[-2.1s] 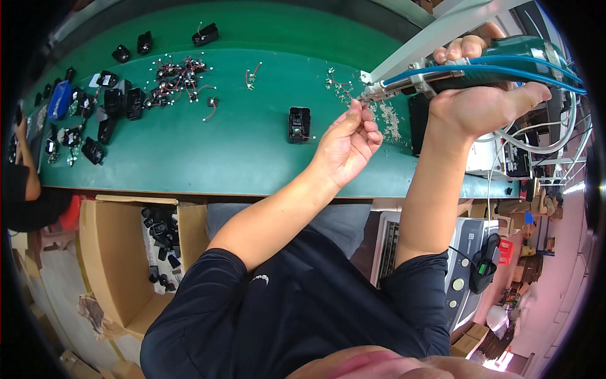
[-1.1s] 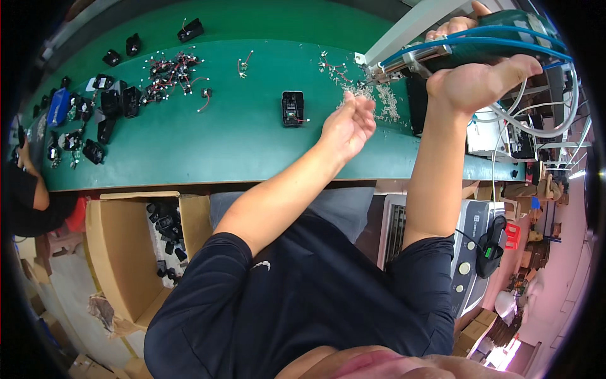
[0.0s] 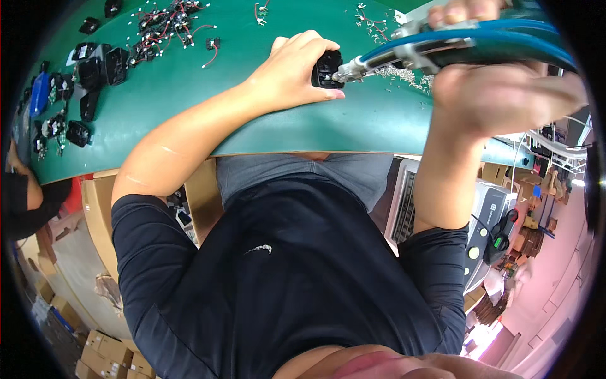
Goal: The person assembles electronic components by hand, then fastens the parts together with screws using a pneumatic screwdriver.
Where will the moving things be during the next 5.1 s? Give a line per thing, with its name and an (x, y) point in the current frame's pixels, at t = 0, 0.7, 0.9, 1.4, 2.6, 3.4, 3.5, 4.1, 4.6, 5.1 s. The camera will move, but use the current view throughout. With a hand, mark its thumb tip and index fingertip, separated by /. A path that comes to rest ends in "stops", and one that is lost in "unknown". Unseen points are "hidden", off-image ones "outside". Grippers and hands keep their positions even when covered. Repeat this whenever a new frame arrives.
green pneumatic screwdriver: (459, 49) (456, 48) (463, 42) (443, 33) (503, 58) hidden hidden hidden hidden hidden
black plastic housing: (328, 69) (330, 68) (325, 72) (329, 80) outside outside stops
black plastic housing: (116, 65) (116, 65) (116, 65) (116, 65) (116, 65) (130, 44) (175, 30) (317, 71) (323, 82) (322, 84)
small wired circuit board: (213, 45) (213, 45) (213, 45) (213, 45) (213, 45) (227, 42) (246, 59) (334, 115) (324, 86) (320, 86)
left hand: (335, 95)/(340, 48) (337, 97)/(335, 58) (331, 99)/(338, 54) (336, 101)/(341, 56) outside (151, 66)/(130, 8) (200, 52)/outside (317, 100)/(339, 48) (319, 104)/(340, 59) (316, 102)/(339, 55)
right hand: (576, 112)/outside (552, 95)/outside unknown

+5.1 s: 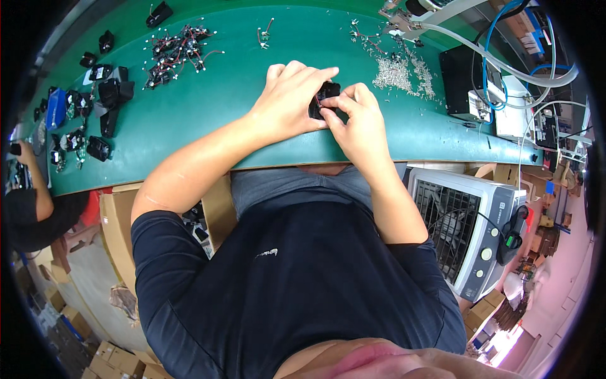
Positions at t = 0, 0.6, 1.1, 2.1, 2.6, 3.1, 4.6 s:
green pneumatic screwdriver: (421, 6) (421, 6) (466, 28) (437, 42) (498, 15) (481, 12) (452, 37)
black plastic housing: (324, 99) (318, 90) stops
small wired circuit board: (322, 102) (317, 94) (322, 94) (319, 93) (323, 90) stops
left hand: (320, 117)/(336, 71) (326, 117)/(329, 70) (330, 116)/(331, 68) (331, 112)/(328, 69) stops
right hand: (327, 112)/(329, 104) (524, 35)/(529, 25) unknown

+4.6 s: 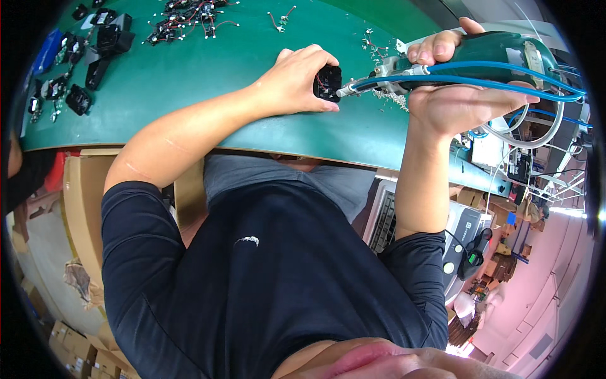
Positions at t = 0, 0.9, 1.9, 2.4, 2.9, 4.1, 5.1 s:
green pneumatic screwdriver: (459, 68) (459, 54) (509, 65) (478, 77) (500, 37) stops
black plastic housing: (328, 82) (327, 85) (330, 83) outside outside stops
black plastic housing: (108, 38) (108, 38) (108, 38) (108, 38) (106, 39) (264, 81) (357, 122)
small wired circuit board: hidden hidden hidden hidden hidden (312, 102) (370, 133)
left hand: (330, 108)/(336, 65) (328, 109)/(335, 68) (325, 106)/(342, 64) outside (118, 47)/(111, 22) (266, 87)/(256, 61) (345, 139)/(355, 96)
right hand: (530, 129)/(466, 22) (547, 99)/(479, 4) unknown

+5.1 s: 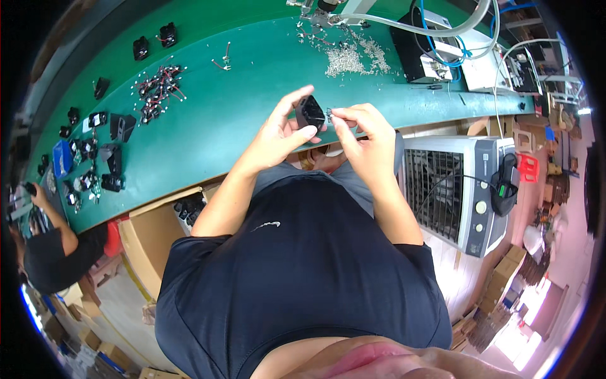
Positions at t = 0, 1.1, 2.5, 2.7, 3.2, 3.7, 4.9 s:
green pneumatic screwdriver: (328, 5) (328, 5) (328, 5) (328, 5) outside (350, 32) (351, 38)
black plastic housing: (310, 113) (313, 128) (277, 113) (269, 97) (280, 96) stops
small wired circuit board: (329, 115) (309, 133) (279, 117) (272, 102) (283, 101) hidden hidden
left hand: (313, 128)/(308, 89) (311, 145)/(310, 94) (287, 125)/(282, 92) (287, 111)/(269, 77) (296, 113)/(274, 76) (297, 116)/(278, 81) (296, 116)/(278, 81)
right hand: (334, 121)/(333, 112) (314, 138)/(315, 132) (287, 122)/(289, 116) (333, 48)/(361, 18) outside (435, 23)/outside (418, 51)/(312, 15)

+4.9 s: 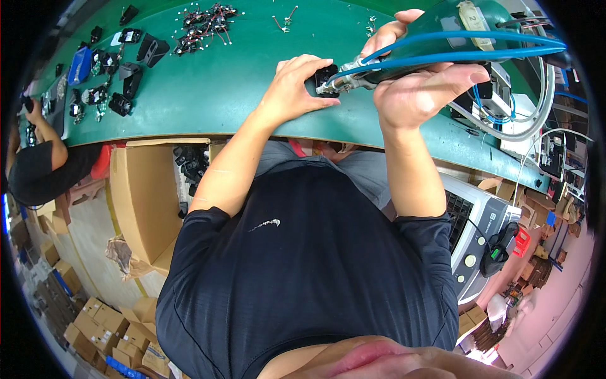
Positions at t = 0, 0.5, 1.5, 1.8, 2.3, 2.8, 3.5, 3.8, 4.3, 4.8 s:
green pneumatic screwdriver: (421, 52) (440, 40) (398, 40) (456, 14) (427, 41) (506, 17) stops
black plastic housing: (326, 81) (325, 84) (328, 84) (325, 80) outside outside stops
black plastic housing: (130, 72) (130, 72) (130, 72) (130, 72) (130, 72) hidden hidden hidden hidden (161, 91)
dark gray plastic housing: (156, 52) (156, 52) (156, 52) (156, 52) (156, 52) (159, 46) (158, 54) (161, 53) (176, 58) (176, 58)
small wired circuit board: hidden hidden hidden hidden hidden hidden (266, 45) (269, 60) (316, 100) (329, 117)
small wired circuit board: hidden hidden hidden hidden hidden hidden (253, 47) (255, 60) (252, 52) (252, 52)
left hand: (335, 103)/(331, 62) (333, 105)/(332, 63) (335, 105)/(328, 65) (332, 100)/(329, 59) outside (170, 53)/(154, 33) (172, 54)/(154, 36) (162, 52)/(160, 35) (164, 66)/(160, 47) (174, 100)/(155, 74)
right hand: (489, 96)/(404, 13) (551, 94)/outside (463, 71)/(380, 8) (561, 83)/outside (490, 62)/(450, 5) (248, 48)/(240, 30) (265, 54)/(260, 41) (268, 67)/(265, 51) (305, 105)/(312, 93) (331, 123)/(329, 113)

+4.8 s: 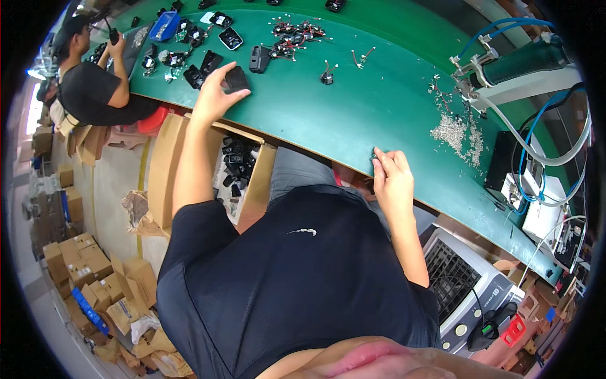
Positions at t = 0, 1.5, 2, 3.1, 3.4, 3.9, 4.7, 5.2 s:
green pneumatic screwdriver: (516, 64) hidden hidden (479, 59) (471, 56) (472, 107) (467, 108) (462, 108)
black plastic housing: (235, 81) (381, 150) (384, 154) (386, 121) (383, 118) (385, 123) stops
small wired circuit board: (375, 155) (372, 158) (370, 155) (382, 125) (381, 122) hidden hidden hidden
left hand: (243, 94)/(233, 63) (367, 170)/(386, 132) (364, 170)/(390, 138) (381, 141)/(390, 99) (382, 140)/(392, 101) (386, 146)/(394, 107) stops

